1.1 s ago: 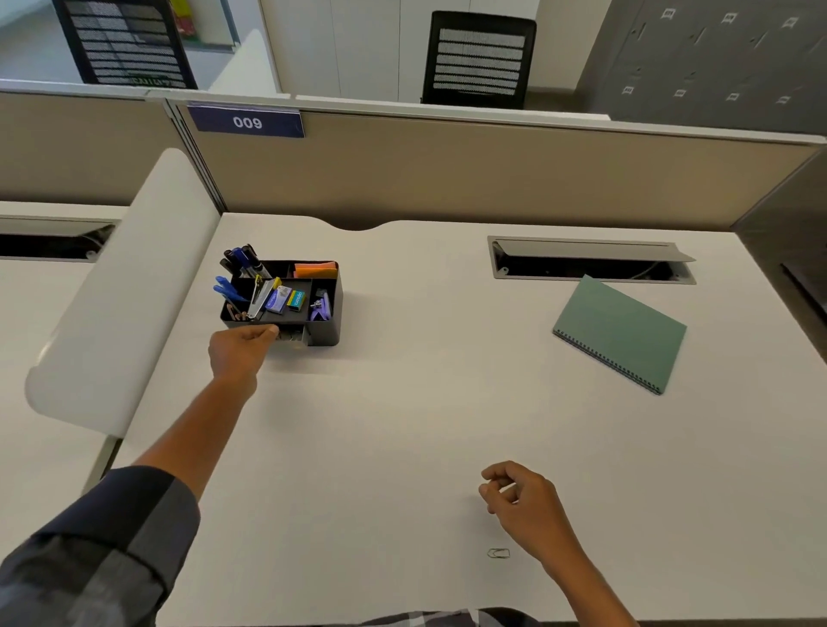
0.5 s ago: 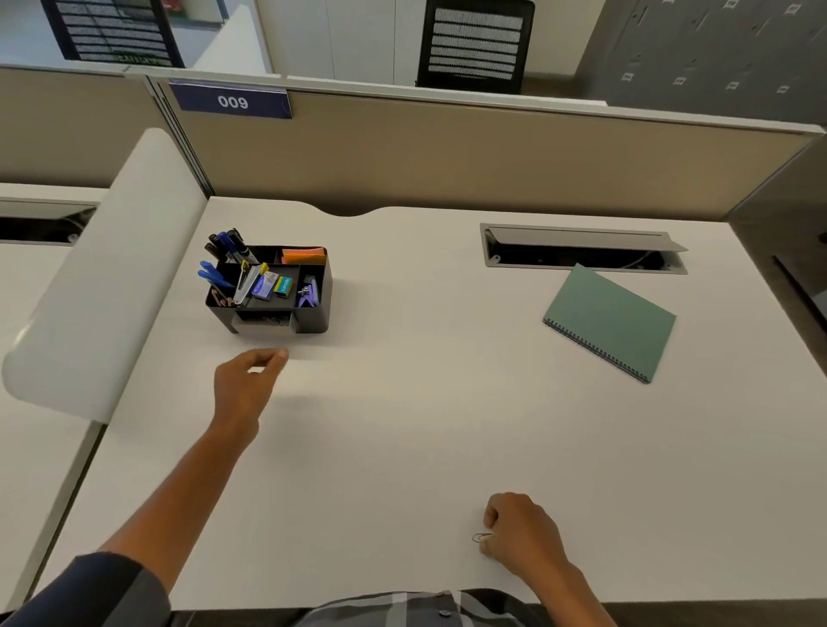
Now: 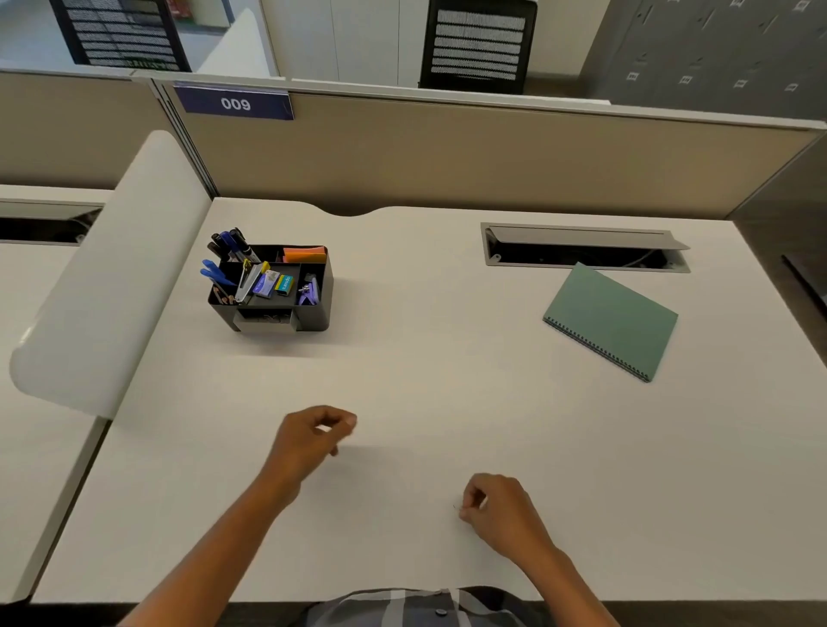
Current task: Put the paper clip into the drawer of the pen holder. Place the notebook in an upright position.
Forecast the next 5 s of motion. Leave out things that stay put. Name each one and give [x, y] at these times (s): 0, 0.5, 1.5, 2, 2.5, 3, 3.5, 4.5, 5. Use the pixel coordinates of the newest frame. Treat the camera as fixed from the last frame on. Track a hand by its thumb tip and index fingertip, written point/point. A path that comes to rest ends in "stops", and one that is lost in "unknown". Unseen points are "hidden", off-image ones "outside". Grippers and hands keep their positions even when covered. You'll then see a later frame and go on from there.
metal paper clip: [449, 495] [415, 449] hidden hidden hidden hidden hidden hidden hidden
small pen holder drawer: [265, 323] [265, 323] [265, 323] [265, 323] [268, 313] [267, 312] [282, 313] hidden hidden
green spiral-bound calendar notebook: [611, 322] [611, 322] [611, 322] [611, 322] [611, 322] [611, 322] [611, 322] [629, 309] [647, 302]
left hand: [353, 422]/[352, 423] [412, 445]/[410, 448] [264, 315]/[266, 318] [250, 344]/[252, 343] [260, 314]/[269, 315] [255, 317]/[262, 317] [406, 340]/[414, 351] [576, 299]/[558, 288] [598, 254]/[590, 244]
right hand: [464, 511]/[469, 514] [424, 450]/[422, 447] [442, 456]/[444, 447] [445, 453]/[446, 446] [451, 456]/[451, 454] [473, 458]/[472, 455] [597, 416]/[602, 406] [676, 356]/[694, 349] [720, 326]/[730, 308]

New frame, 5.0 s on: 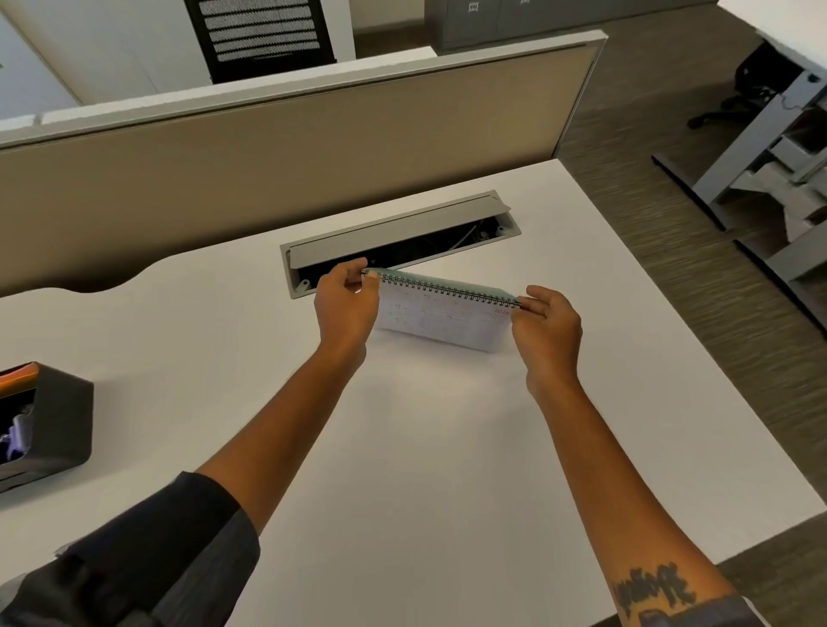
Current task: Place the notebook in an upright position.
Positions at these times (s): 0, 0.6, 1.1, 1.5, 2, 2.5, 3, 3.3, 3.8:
green spiral-bound calendar notebook: [442, 309] [441, 302] [434, 280] [435, 286] [430, 296] [430, 312] stops
left hand: [367, 271]/[360, 259] [367, 267]/[374, 273] [366, 251]/[364, 252] [372, 259]/[362, 257] [342, 279]/[370, 287] [363, 326]/[377, 309] [369, 329]/[369, 308] [361, 343]/[361, 312] [361, 339]/[363, 314]
right hand: [522, 316]/[529, 290] [517, 291]/[521, 279] [512, 270]/[524, 260] [517, 270]/[527, 267] [523, 282]/[496, 293] [494, 339]/[480, 316] [486, 347]/[486, 325] [479, 350]/[487, 318] [481, 347]/[497, 312]

